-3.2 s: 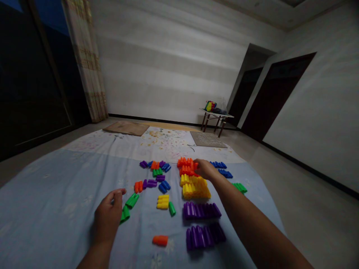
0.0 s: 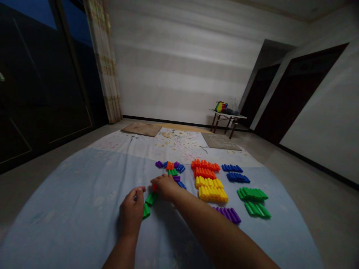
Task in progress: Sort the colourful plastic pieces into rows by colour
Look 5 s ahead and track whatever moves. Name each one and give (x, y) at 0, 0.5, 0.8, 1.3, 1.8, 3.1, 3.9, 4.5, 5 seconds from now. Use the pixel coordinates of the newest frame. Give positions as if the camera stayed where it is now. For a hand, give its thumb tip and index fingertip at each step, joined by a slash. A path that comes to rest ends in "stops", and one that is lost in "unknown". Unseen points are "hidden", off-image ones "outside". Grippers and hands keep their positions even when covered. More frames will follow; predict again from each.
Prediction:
orange triple plastic piece: (154, 187) (159, 216) (161, 220) (212, 169) (214, 169) hidden hidden hidden hidden
yellow triple plastic piece: (182, 201) (182, 201) (182, 201) (182, 201) (182, 201) (175, 210) (211, 188) hidden hidden
left hand: (141, 190)/(144, 190) (140, 190)/(144, 189) (140, 189)/(144, 189) (142, 189)/(145, 189) (142, 189)/(144, 189) (142, 189)/(144, 189) (142, 189)/(144, 189) (139, 190)/(143, 189) (132, 191)/(136, 188)
right hand: (155, 190)/(151, 183) (156, 219)/(166, 210) (162, 226)/(161, 216) (209, 171)/(210, 167) (212, 170)/(213, 171) (178, 216)/(171, 203) (215, 194)/(205, 182) (179, 208)/(172, 194) (142, 224)/(143, 209)

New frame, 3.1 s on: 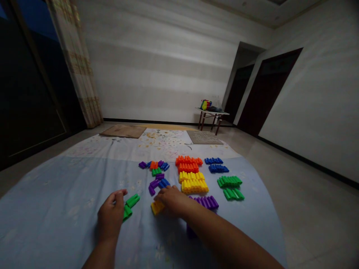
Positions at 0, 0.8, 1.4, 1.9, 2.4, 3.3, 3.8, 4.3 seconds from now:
yellow triple plastic piece: (157, 207) (191, 182) hidden hidden hidden hidden hidden hidden
green double plastic piece: (127, 213) (127, 213) (127, 213) (127, 215) (158, 212) (224, 205) (231, 179) (226, 178)
left hand: (122, 193)/(126, 192) (122, 193)/(126, 193) (119, 193)/(124, 192) (111, 195)/(116, 193) (115, 194)/(119, 191) unknown
right hand: (161, 213)/(154, 201) (196, 187)/(188, 177) (159, 204)/(153, 192) (123, 227)/(125, 212) (153, 229)/(155, 204) (224, 213)/(221, 198) (228, 180)/(229, 174) (221, 178)/(220, 171)

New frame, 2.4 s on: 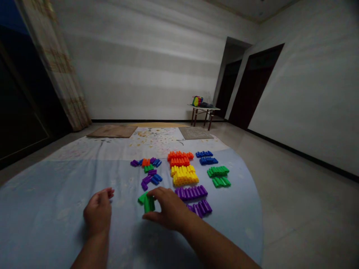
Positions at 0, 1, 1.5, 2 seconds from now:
green double plastic piece: (149, 204) (213, 193) (219, 169) (213, 169)
right hand: (144, 220)/(147, 197) (213, 199)/(210, 187) (217, 170)/(217, 165) (209, 169)/(208, 163)

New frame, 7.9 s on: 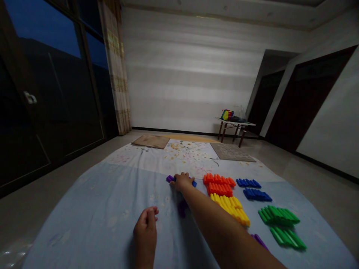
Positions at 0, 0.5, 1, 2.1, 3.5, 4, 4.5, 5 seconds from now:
orange triple plastic piece: (182, 179) (182, 179) (182, 179) (182, 179) (179, 222) (185, 236) (190, 226) (225, 174)
blue triple plastic piece: (194, 184) (198, 198) (206, 225) (203, 219) stops
blue double plastic piece: (177, 188) (176, 204) (175, 220) stops
purple double plastic piece: (170, 179) (170, 179) (170, 179) (174, 182) (186, 210) stops
purple triple plastic piece: (182, 207) (182, 226) (193, 263) stops
left hand: (153, 209)/(156, 210) (153, 208)/(156, 209) (158, 208)/(160, 207) (175, 184)/(174, 179) (160, 209)/(162, 210) stops
right hand: (170, 182)/(175, 178) (172, 210)/(175, 202) (210, 239)/(205, 219) (239, 239)/(233, 231) (188, 229)/(183, 229) (195, 238)/(188, 225) (203, 239)/(190, 216) (234, 179)/(227, 169)

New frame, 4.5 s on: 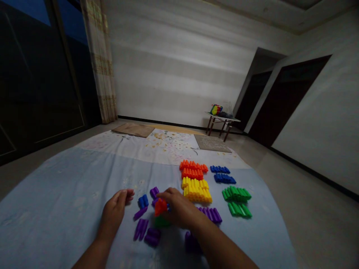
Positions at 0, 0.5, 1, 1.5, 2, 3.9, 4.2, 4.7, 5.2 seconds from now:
orange triple plastic piece: (161, 207) (202, 162) (198, 165) hidden hidden hidden hidden hidden hidden
green triple plastic piece: (162, 221) (162, 221) (162, 221) (162, 221) (158, 221) (239, 188) (236, 189) hidden hidden
right hand: (164, 214)/(156, 196) (206, 166)/(201, 158) (204, 168)/(198, 161) (169, 213)/(161, 207) (163, 228)/(155, 209) (245, 195)/(234, 182) (242, 190)/(234, 179) (177, 221)/(168, 209) (169, 224)/(167, 214)

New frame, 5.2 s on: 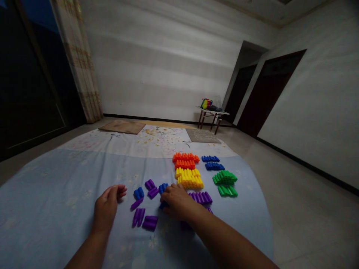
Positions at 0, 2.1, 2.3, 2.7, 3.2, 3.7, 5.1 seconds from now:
blue ridged plastic piece: (164, 203) (212, 156) hidden hidden hidden hidden hidden
blue triple plastic piece: (163, 188) (163, 188) (163, 188) (163, 188) (163, 188) (161, 194) (205, 156)
right hand: (164, 210)/(162, 202) (215, 151)/(210, 149) (207, 153)/(202, 150) (158, 209)/(152, 202) (156, 213)/(152, 203) (168, 192)/(157, 185) (210, 158)/(204, 152)

